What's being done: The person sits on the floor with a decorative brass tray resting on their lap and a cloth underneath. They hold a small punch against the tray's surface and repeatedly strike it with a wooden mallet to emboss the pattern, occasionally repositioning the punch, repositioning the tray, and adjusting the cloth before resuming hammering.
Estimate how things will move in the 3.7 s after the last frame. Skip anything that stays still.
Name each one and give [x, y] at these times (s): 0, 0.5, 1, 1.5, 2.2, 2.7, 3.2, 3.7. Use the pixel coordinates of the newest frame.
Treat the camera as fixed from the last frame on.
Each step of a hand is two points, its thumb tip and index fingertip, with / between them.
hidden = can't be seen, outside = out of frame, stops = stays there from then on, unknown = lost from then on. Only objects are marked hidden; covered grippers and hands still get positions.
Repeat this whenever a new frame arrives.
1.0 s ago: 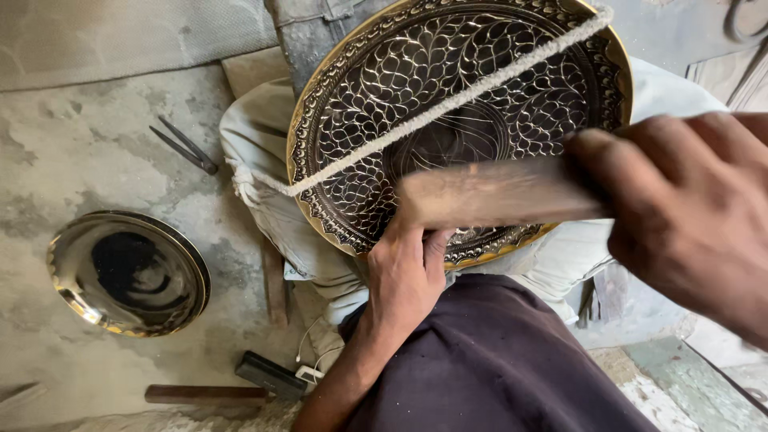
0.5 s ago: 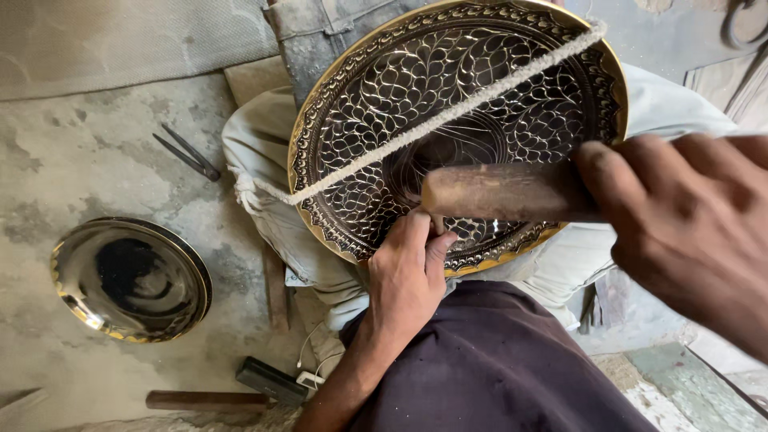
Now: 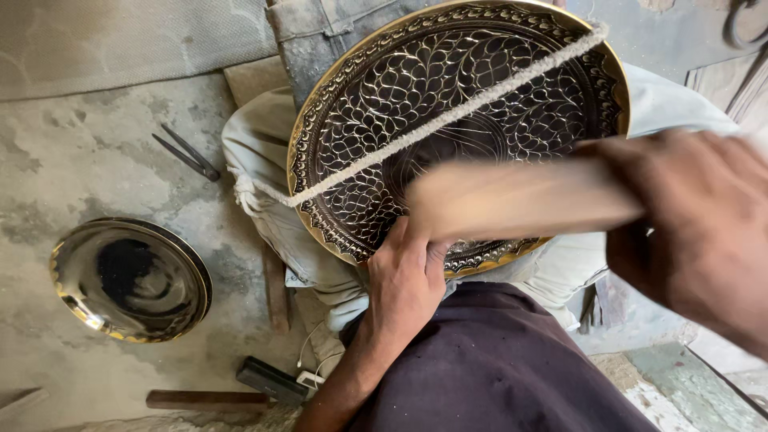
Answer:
wooden mallet stick: [534, 198] [565, 149] [544, 170] [598, 201] [563, 197] [587, 178] [725, 155] [628, 168]
small metal punch: [439, 220] [441, 215] [446, 216] [451, 223] [457, 221] stops
left hand: [449, 232]/[438, 209] [452, 232]/[442, 207] [454, 234]/[447, 208] [464, 241]/[455, 219] [463, 243]/[460, 212] stops
right hand: [623, 218]/[588, 147] [604, 209]/[579, 158] [626, 211]/[625, 170] [673, 213]/[672, 151] [641, 229]/[627, 174] [626, 220]/[626, 159] [653, 219]/[618, 172] [604, 246]/[615, 193]

